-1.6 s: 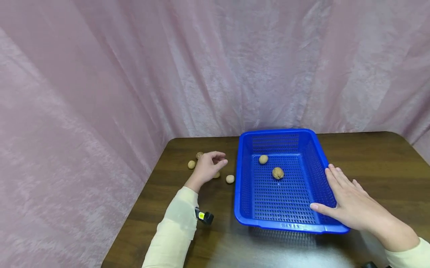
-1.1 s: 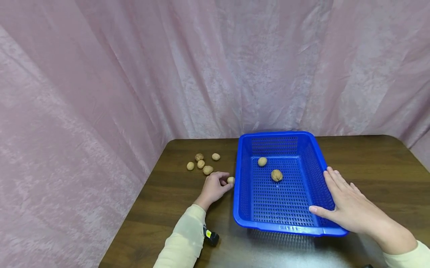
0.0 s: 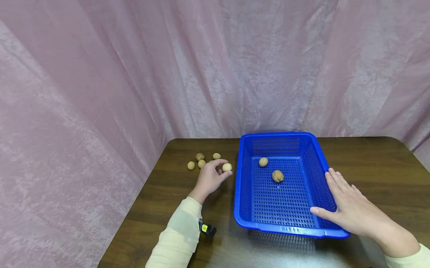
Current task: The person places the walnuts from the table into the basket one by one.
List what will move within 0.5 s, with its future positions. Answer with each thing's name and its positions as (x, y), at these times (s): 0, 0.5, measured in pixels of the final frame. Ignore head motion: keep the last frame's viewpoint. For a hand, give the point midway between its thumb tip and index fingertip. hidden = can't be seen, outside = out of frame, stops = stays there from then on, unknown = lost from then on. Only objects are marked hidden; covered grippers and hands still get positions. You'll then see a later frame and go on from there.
pale cream walnut: (227, 167) (246, 153)
left hand: (229, 168) (246, 154)

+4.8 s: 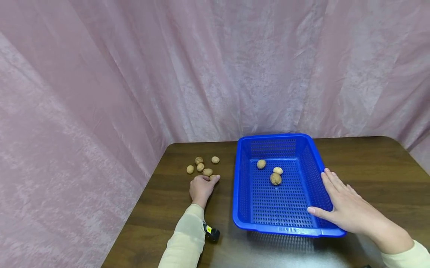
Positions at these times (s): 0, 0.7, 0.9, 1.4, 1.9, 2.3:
tan walnut: (214, 178) (213, 180) (213, 180) (212, 176) (219, 169) (240, 154)
left hand: (213, 178) (213, 179) (213, 179) (212, 176) (219, 168) (236, 155)

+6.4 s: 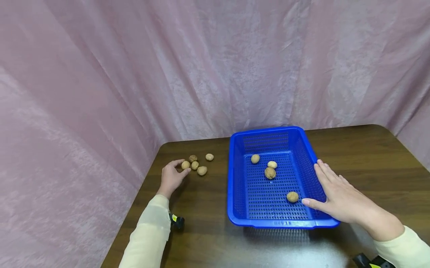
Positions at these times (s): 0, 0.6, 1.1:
round golden walnut: (185, 165) (217, 158) (257, 146)
left hand: (186, 164) (219, 158) (255, 147)

